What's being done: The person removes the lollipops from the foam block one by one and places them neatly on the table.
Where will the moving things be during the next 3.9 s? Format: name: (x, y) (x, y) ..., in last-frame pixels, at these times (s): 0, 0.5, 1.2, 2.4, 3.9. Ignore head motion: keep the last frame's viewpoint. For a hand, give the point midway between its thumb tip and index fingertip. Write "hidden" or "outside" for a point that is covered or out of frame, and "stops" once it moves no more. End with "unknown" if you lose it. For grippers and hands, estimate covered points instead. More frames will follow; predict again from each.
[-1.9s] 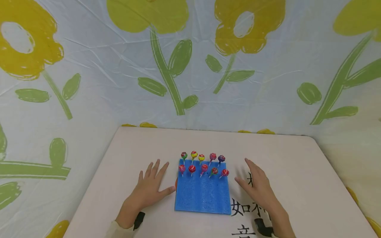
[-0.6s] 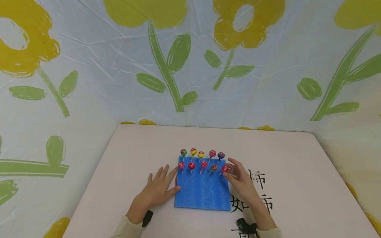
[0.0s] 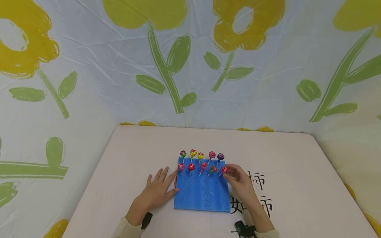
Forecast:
pink lollipop: (224, 171) (224, 170) (224, 170) (237, 162) (241, 153)
right hand: (231, 170) (231, 171) (232, 170) (245, 162) (248, 151)

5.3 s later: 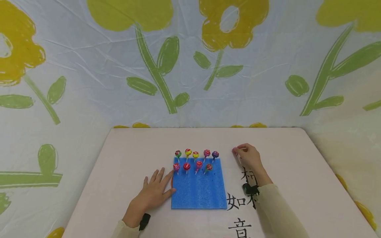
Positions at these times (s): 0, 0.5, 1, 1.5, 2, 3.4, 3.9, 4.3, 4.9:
right hand: (243, 149) (246, 148) (242, 149) (229, 156) (219, 164) stops

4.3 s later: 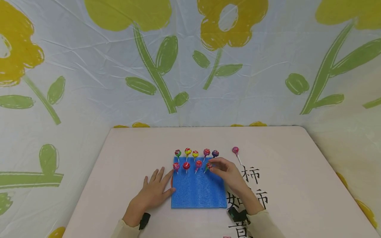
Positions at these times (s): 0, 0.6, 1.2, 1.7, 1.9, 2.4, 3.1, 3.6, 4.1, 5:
green and red lollipop: (209, 166) (210, 165) (214, 163) (230, 156) (238, 152) (245, 147) (242, 150) (242, 150) (241, 150) hidden
right hand: (216, 166) (217, 164) (222, 162) (239, 154) (247, 149) (253, 144) (249, 147) (249, 147) (250, 147) (239, 149)

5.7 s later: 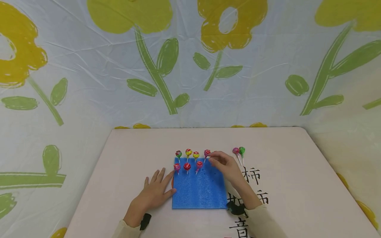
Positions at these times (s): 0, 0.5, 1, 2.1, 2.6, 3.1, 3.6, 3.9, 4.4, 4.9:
pink and red lollipop: (199, 165) (199, 165) (200, 164) (203, 162) (218, 158) (246, 150) stops
right hand: (216, 158) (208, 163) (206, 164) (210, 162) (227, 157) (252, 147) (256, 146) stops

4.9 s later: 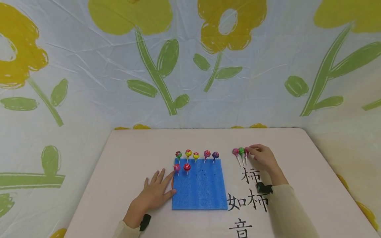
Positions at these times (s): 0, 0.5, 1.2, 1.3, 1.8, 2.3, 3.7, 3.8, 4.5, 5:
red lollipop: (187, 167) (187, 167) (187, 167) (187, 167) (187, 167) (188, 167) (198, 163) (203, 162) (239, 149) (253, 147)
right hand: (256, 148) (250, 144) (211, 152) (206, 154) (194, 164) (192, 168) (205, 163) (209, 162) (247, 149) (260, 146)

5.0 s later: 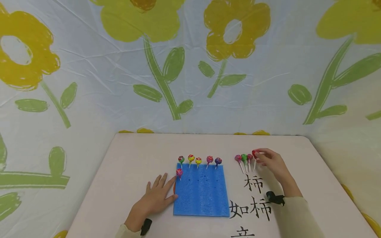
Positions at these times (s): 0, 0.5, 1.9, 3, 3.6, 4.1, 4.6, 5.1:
right hand: (262, 153) (264, 155) (265, 155) (264, 153) (224, 152) (199, 160) (186, 169) (185, 171)

